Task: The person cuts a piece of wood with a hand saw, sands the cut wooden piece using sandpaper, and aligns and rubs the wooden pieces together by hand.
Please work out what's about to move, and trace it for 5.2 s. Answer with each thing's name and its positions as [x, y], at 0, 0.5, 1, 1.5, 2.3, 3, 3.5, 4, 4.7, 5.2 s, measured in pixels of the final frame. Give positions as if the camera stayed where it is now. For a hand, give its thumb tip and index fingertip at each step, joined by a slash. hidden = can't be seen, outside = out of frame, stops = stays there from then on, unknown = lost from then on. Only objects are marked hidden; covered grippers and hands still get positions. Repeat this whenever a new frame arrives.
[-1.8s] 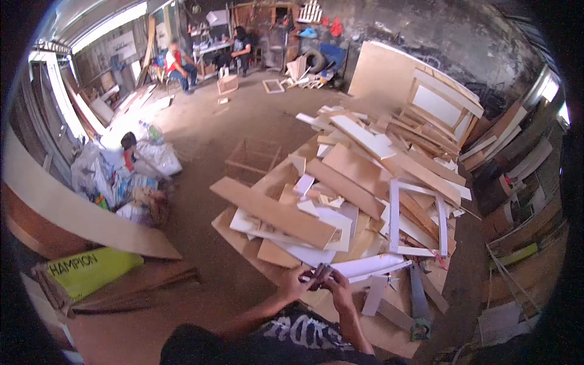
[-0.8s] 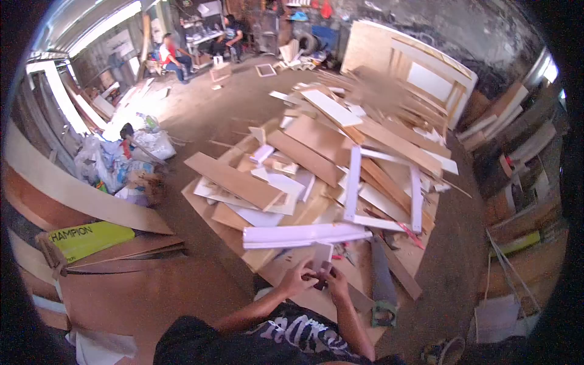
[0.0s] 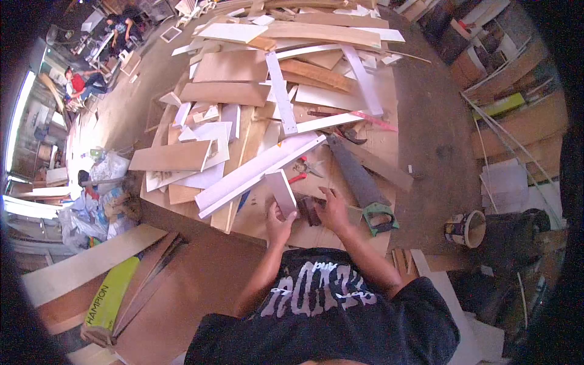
folded reddish-brown sandpaper: [311, 212] [299, 215] stops
brown wooden block: [304, 203] [314, 203] [326, 186] [347, 197] [379, 175] [377, 143] [378, 155] stops
brown wooden block with a pale cut end: hidden hidden hidden hidden [405, 176] [405, 176] [405, 176] [405, 176] [413, 174] [427, 176]
left hand: [293, 212]/[276, 201] [288, 207]/[279, 201] [276, 206]/[266, 189] [305, 209]/[302, 195] [376, 218]/[370, 209] [392, 204]/[383, 200] [435, 198]/[429, 194] [452, 182]/[447, 179] [417, 179]/[413, 178] [413, 196]/[411, 196]
right hand: [317, 204]/[324, 186] [325, 217]/[330, 197] [330, 217]/[350, 203] [347, 228]/[367, 216] [393, 200]/[404, 183] [396, 160]/[400, 144] [439, 179]/[440, 167] [450, 184]/[450, 177] [426, 172]/[426, 166] [440, 178]/[440, 176]

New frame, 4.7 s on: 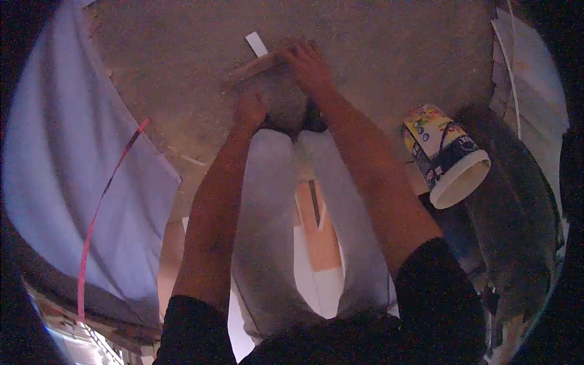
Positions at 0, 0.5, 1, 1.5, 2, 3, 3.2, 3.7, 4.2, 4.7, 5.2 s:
brown wooden block with a pale cut end: [266, 63] [287, 90] outside [113, 331] [105, 329] [107, 332] [100, 323] [106, 340] stops
left hand: [265, 100]/[257, 92] [261, 154]/[258, 151] outside outside/[129, 357] [132, 364]/[124, 348] [134, 364]/[127, 341] outside/[122, 343] outside outside/[217, 361] outside outside
right hand: [291, 65]/[283, 47] [317, 127]/[323, 107] outside outside/[126, 359] [135, 356]/[113, 350] [143, 357]/[113, 354] [135, 349]/[105, 343] [142, 361]/[111, 360] outside outside/[185, 363] outside

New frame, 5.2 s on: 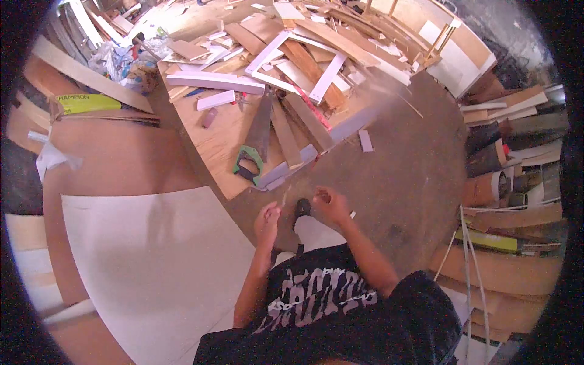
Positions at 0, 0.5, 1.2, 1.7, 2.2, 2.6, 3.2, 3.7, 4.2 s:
brown wooden block with a pale cut end: [310, 121] [304, 113] [286, 123] [281, 126] [282, 125] [282, 125] [282, 132] [267, 150] [269, 148]
long cracked brown plank: [286, 133] [286, 133] [286, 133] [286, 133] [286, 133] [281, 129] [278, 133] [263, 151] [268, 148]
hand saw with green handle: [256, 139] [256, 139] [256, 136] [234, 137] [236, 138] [234, 136] [232, 142] stops
left hand: [277, 210]/[274, 204] [265, 171]/[258, 164] [259, 167]/[233, 146] [239, 168]/[214, 150] [243, 168]/[217, 155] [239, 164]/[215, 151] [300, 162]/[284, 151] [291, 185]/[268, 171] [280, 186]/[264, 158]
right hand: [315, 200]/[318, 190] [310, 136]/[320, 116] [291, 144]/[298, 128] [280, 145]/[291, 130] [281, 147]/[289, 126] [283, 152]/[295, 127] [292, 147]/[297, 140] [281, 168]/[281, 157] [278, 167]/[278, 158]

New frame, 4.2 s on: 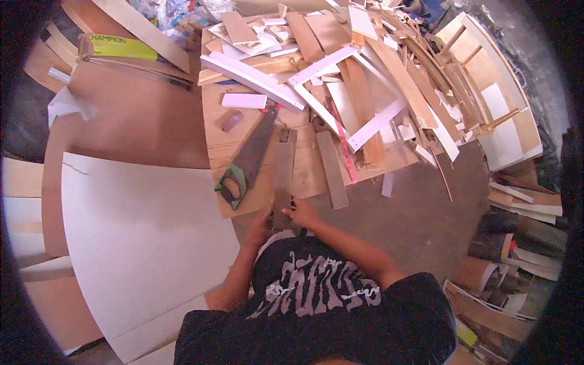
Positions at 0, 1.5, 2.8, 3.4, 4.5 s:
brown wooden block with a pale cut end: [283, 182] [281, 181] [272, 196] [284, 176] [304, 196]
long cracked brown plank: [284, 176] [278, 178] [277, 184] [292, 152] [332, 161]
left hand: [277, 229]/[271, 199] [277, 229]/[257, 213] [282, 208]/[261, 192] [300, 194]/[271, 180] [307, 218]/[280, 191]
right hand: [283, 210]/[287, 198] [289, 198]/[294, 181] [307, 183]/[308, 176] [325, 168]/[321, 135] [410, 156]/[329, 128]

